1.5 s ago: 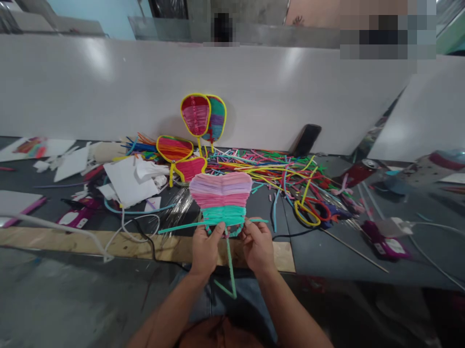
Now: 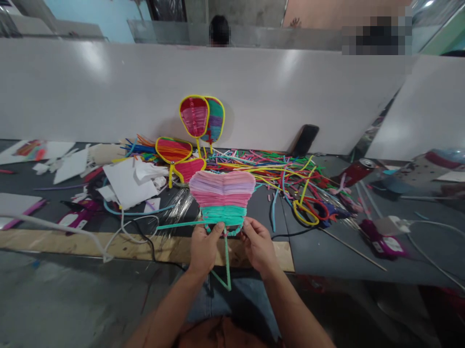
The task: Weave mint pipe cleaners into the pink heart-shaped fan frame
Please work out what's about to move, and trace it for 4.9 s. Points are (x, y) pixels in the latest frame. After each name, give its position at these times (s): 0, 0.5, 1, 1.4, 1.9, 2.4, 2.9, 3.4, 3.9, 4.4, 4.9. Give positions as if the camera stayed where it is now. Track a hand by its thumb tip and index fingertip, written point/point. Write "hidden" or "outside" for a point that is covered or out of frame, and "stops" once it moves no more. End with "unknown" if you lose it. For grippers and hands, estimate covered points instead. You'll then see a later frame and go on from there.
pink and mint heart-shaped fan: (223, 200) (229, 201) (241, 203) (250, 203) (249, 204) (248, 202) (248, 202) (241, 200) (236, 202) (242, 207) (234, 203)
mint pipe cleaner: (212, 222) (216, 223) (220, 220) (222, 219) (221, 218) (222, 220) (225, 225) (228, 227) (231, 232) (232, 236) (232, 231)
left hand: (224, 222)/(224, 221) (228, 222)/(228, 218) (234, 224)/(232, 220) (226, 220)/(223, 220) (221, 214)/(219, 217) (221, 214)/(219, 216) (221, 217)/(221, 213) (222, 218)/(221, 217) (221, 218)/(220, 220) (224, 220)/(222, 223) (219, 218)/(217, 220)
right hand: (245, 219)/(240, 220) (243, 222)/(236, 220) (237, 227)/(238, 221) (240, 226)/(239, 222) (241, 228)/(240, 220) (238, 229)/(235, 223) (237, 228)/(236, 223) (239, 226)/(237, 221) (247, 231)/(241, 223) (240, 233)/(238, 227) (252, 228)/(253, 225)

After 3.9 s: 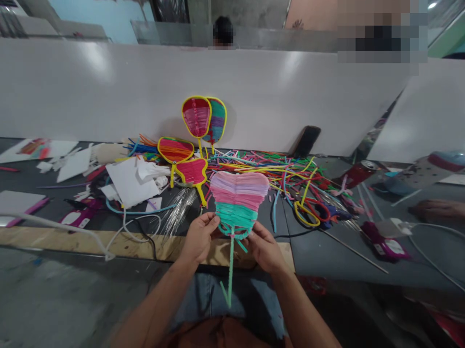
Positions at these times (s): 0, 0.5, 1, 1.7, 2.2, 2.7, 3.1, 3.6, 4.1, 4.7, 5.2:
pink and mint heart-shaped fan: (238, 202) (243, 207) (235, 203) (235, 204) (233, 203) (234, 202) (231, 205) (221, 204) (222, 205) (227, 206) (217, 201)
mint pipe cleaner: (232, 232) (233, 236) (232, 231) (232, 231) (230, 229) (232, 232) (230, 232) (227, 230) (227, 231) (228, 234) (224, 226)
left hand: (223, 217)/(221, 220) (225, 220)/(223, 223) (220, 218)/(218, 219) (225, 225)/(223, 227) (220, 222)/(220, 224) (218, 223)/(218, 221) (232, 232)/(222, 221) (224, 227)/(216, 220) (226, 228)/(218, 219) (228, 230)/(221, 219) (224, 224)/(215, 220)
right hand: (248, 231)/(242, 223) (240, 233)/(239, 227) (253, 228)/(254, 225) (238, 236)/(234, 237) (241, 235)/(237, 235) (242, 230)/(240, 232) (239, 235)/(237, 239) (249, 230)/(245, 234) (244, 229)/(243, 232) (244, 232)/(243, 233) (243, 227)/(239, 224)

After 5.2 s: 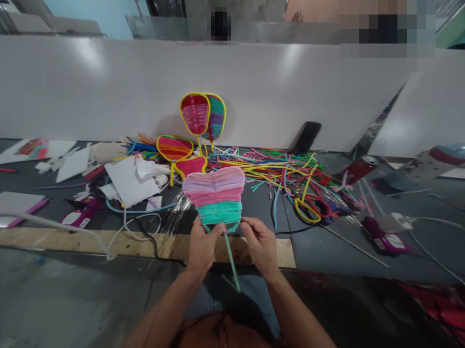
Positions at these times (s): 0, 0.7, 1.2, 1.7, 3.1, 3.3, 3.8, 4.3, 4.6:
pink and mint heart-shaped fan: (217, 199) (230, 203) (234, 201) (235, 200) (235, 203) (237, 203) stops
left hand: (225, 222)/(216, 218) (230, 227)/(224, 216) (233, 240)/(232, 215) (231, 235)/(227, 218) (223, 224)/(223, 216) (224, 226)/(222, 215) (226, 229)/(223, 216) (225, 226)/(222, 218) (224, 221)/(221, 216)
right hand: (244, 224)/(240, 221) (244, 225)/(243, 230) (238, 225)/(231, 225) (232, 234)/(225, 229) (238, 231)/(238, 225) (240, 229)/(239, 223) (242, 228)/(244, 223) (241, 230)/(245, 224) (239, 232)/(243, 225)

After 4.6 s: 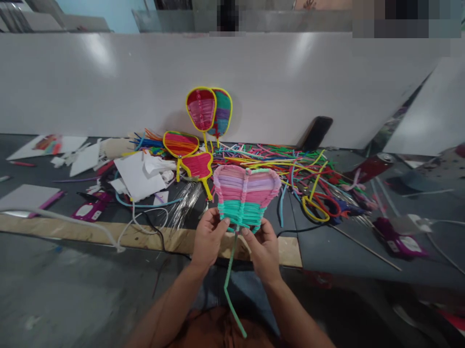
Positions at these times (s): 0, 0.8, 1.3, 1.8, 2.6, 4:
right hand: (245, 228)/(249, 221) (252, 227)/(264, 215) (245, 224)/(243, 223) (240, 223)/(239, 224) (248, 224)/(247, 223) (238, 230)/(236, 230)

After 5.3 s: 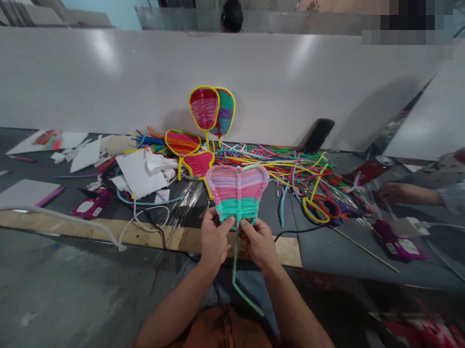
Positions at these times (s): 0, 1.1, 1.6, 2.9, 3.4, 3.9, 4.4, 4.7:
pink and mint heart-shaped fan: (238, 195) (243, 196) (246, 196) (247, 197) (246, 197) (245, 196) (250, 198) (250, 196)
left hand: (234, 216)/(224, 211) (240, 217)/(233, 209) (237, 214)/(233, 207) (243, 220)/(237, 214) (240, 217)/(234, 211) (237, 215)/(230, 209) (239, 216)/(233, 211) (240, 216)/(235, 210)
right hand: (242, 220)/(242, 226) (244, 220)/(241, 221) (246, 219)/(244, 223) (241, 221)/(242, 224) (247, 218)/(243, 215) (241, 223)/(240, 225) stops

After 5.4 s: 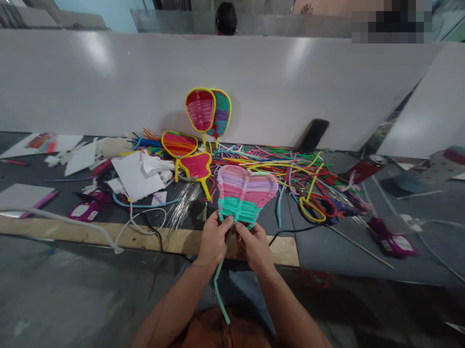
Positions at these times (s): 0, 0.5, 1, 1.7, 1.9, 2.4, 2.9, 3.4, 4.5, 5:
pink and mint heart-shaped fan: (244, 195) (228, 195) (228, 193) (235, 193) (234, 192) (237, 194) (236, 196) (237, 196) (235, 197) (252, 201)
left hand: (236, 216)/(232, 212) (230, 212)/(225, 209) (233, 213)/(227, 211) (236, 218)/(232, 208) (237, 218)/(233, 208) (236, 219)/(234, 207) (236, 221)/(234, 212) (239, 220)/(237, 212) (229, 215)/(233, 211) (230, 221)/(230, 225)
right hand: (237, 223)/(238, 228) (244, 220)/(247, 216) (233, 225)/(229, 215) (241, 221)/(234, 219) (241, 221)/(236, 218) (238, 224)/(236, 220) (237, 229)/(235, 222) (242, 222)/(239, 223) (254, 219)/(261, 209) (257, 221)/(253, 227)

